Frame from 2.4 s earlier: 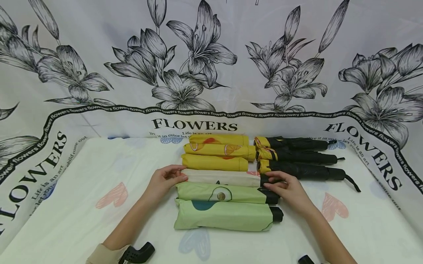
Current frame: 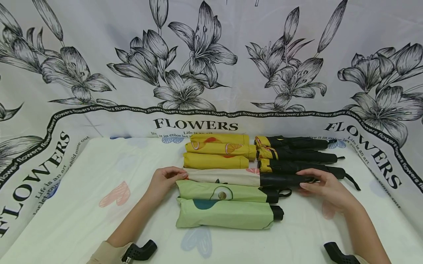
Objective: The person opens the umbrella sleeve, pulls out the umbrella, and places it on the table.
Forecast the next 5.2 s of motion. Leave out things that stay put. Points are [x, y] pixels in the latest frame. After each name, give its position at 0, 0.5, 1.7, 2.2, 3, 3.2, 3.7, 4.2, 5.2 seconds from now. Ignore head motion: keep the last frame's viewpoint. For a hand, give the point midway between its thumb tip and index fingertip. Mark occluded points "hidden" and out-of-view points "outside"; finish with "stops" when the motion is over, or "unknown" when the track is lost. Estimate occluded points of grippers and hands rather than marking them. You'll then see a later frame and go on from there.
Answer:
black folding umbrella with pale green trim: [283, 180] [286, 181] [308, 186] stops
left hand: [182, 176] [182, 176] [181, 175] [182, 176] [177, 174] [175, 178] [180, 186] stops
right hand: [295, 181] [304, 182] [348, 189] [350, 188] [342, 178] [326, 176] [285, 185] [273, 191] [269, 196]

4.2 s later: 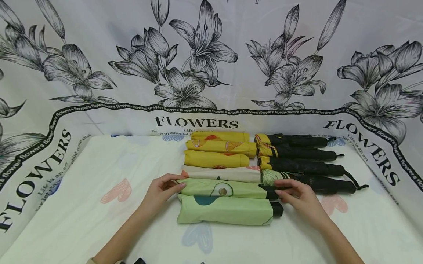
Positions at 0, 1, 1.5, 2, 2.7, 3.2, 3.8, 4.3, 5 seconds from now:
black folding umbrella with avocado green trim: [272, 192] [273, 192] [274, 193] [280, 193] [285, 194] [291, 196] [299, 197] [309, 199] [317, 201]
right hand: [272, 188] [268, 193] [272, 192] [281, 193] [294, 195] [309, 196] [328, 201] [343, 203] [359, 204]

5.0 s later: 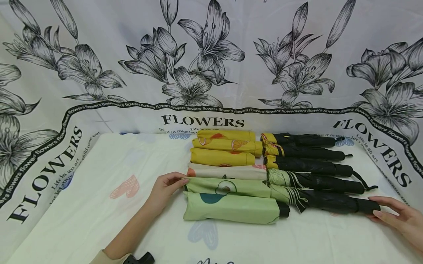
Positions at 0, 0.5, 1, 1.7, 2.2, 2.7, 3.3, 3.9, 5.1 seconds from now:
black folding umbrella with light green trim: [284, 210] [284, 210] [284, 210] [284, 210] [284, 210] [284, 210] [283, 211] [285, 213] [295, 215]
left hand: [184, 181] [184, 181] [184, 181] [176, 182] [184, 196] [186, 204] [186, 208] [185, 207] [181, 205]
right hand: [368, 205] [371, 205] [367, 203] [360, 196] [305, 194] [284, 203] [279, 211] [279, 213] [303, 217]

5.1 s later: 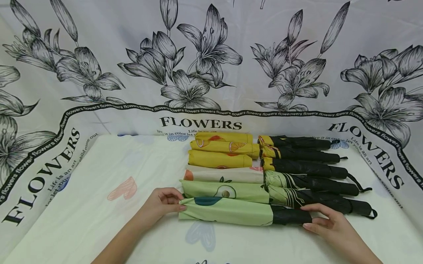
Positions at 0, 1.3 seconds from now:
black folding umbrella with light green trim: [291, 216] [309, 218]
right hand: [300, 218] [338, 223]

